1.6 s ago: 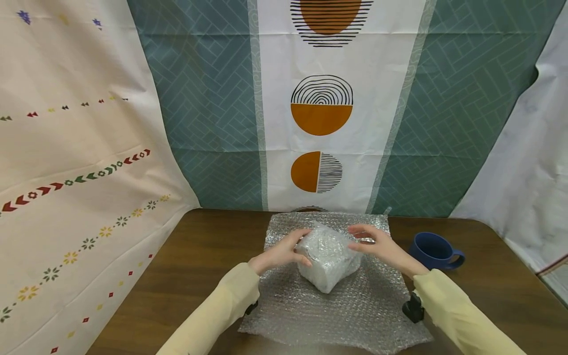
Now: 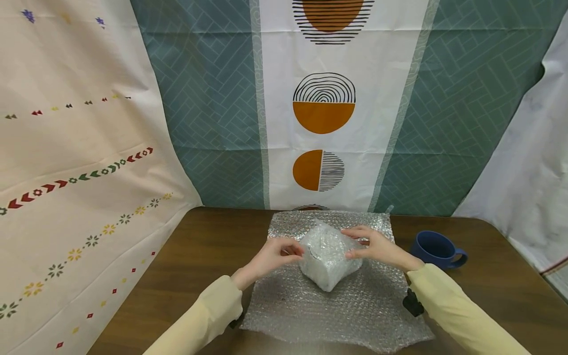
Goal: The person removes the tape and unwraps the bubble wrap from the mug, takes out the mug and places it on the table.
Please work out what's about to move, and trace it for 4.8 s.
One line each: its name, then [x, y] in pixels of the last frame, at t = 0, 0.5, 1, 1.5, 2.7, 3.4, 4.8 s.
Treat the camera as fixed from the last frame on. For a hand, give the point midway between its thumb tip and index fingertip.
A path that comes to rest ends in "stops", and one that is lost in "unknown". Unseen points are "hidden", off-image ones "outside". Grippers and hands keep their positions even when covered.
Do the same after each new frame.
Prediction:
left hand: [300, 257] [307, 267] [309, 270] [310, 269] stops

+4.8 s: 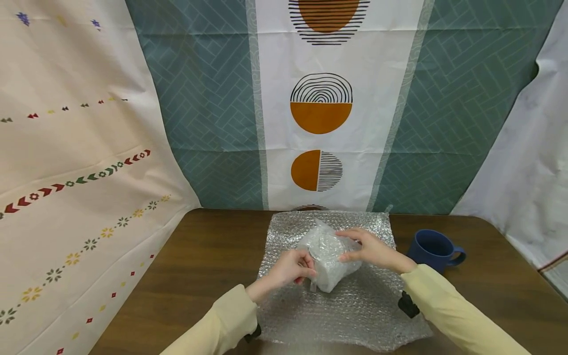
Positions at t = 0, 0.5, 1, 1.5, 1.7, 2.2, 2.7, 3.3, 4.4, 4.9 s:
left hand: [312, 273] [313, 264] [311, 248] [306, 251] [303, 247] [304, 241] [308, 239] [312, 244] stops

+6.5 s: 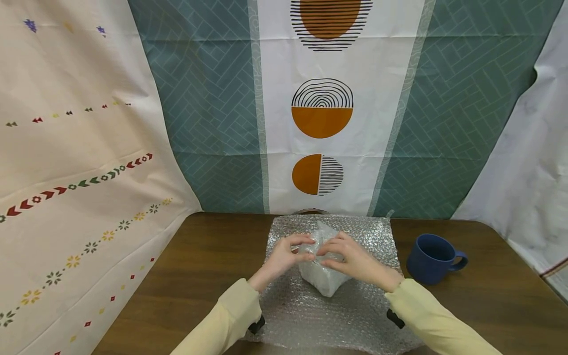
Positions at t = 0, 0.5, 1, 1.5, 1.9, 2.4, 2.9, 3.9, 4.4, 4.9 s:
right hand: [316, 263] [317, 265] [321, 256] [331, 236] [335, 231] [352, 222] [366, 218] [376, 230] [372, 222] [352, 234]

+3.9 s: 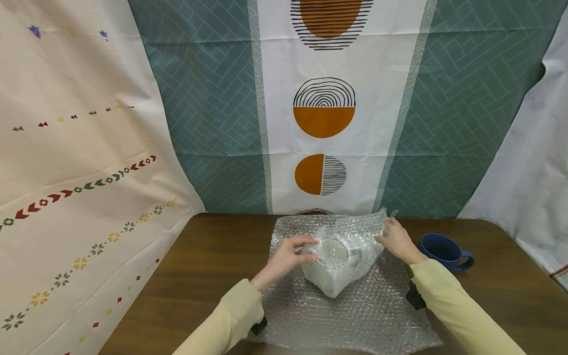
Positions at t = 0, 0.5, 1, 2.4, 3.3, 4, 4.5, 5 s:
inner bubble wrap sheet: [339, 257] [339, 258] [338, 258] [334, 261] [332, 259] [328, 258] stops
right hand: [380, 230] [376, 222] [355, 234] [340, 253] stops

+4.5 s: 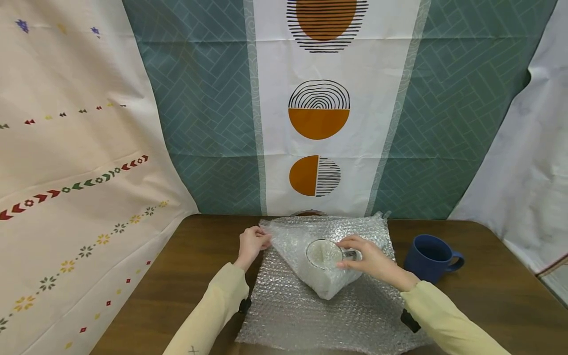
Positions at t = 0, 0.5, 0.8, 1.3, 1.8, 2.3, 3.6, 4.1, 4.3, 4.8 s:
inner bubble wrap sheet: [321, 258] [320, 258] [321, 258] [323, 259] [323, 259] [323, 259] [326, 260] [329, 261] [330, 261] [333, 263]
left hand: [267, 237] [264, 239] [269, 238] [291, 237] [302, 244] [311, 251] stops
right hand: [335, 256] [335, 257] [335, 256] [335, 256] [335, 257] [335, 256] [330, 246] [341, 246] [348, 251] [365, 261]

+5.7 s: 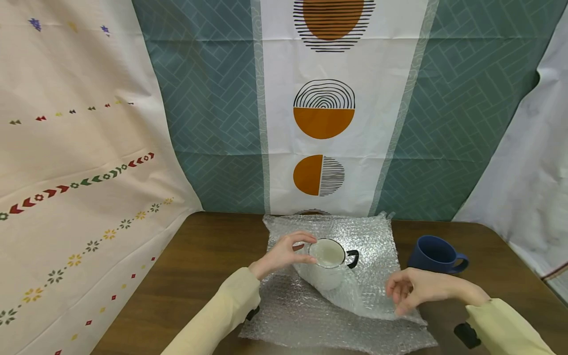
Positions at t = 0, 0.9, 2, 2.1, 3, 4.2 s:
right hand: [393, 303] [392, 314] [368, 252] [364, 248] [336, 248] [335, 250]

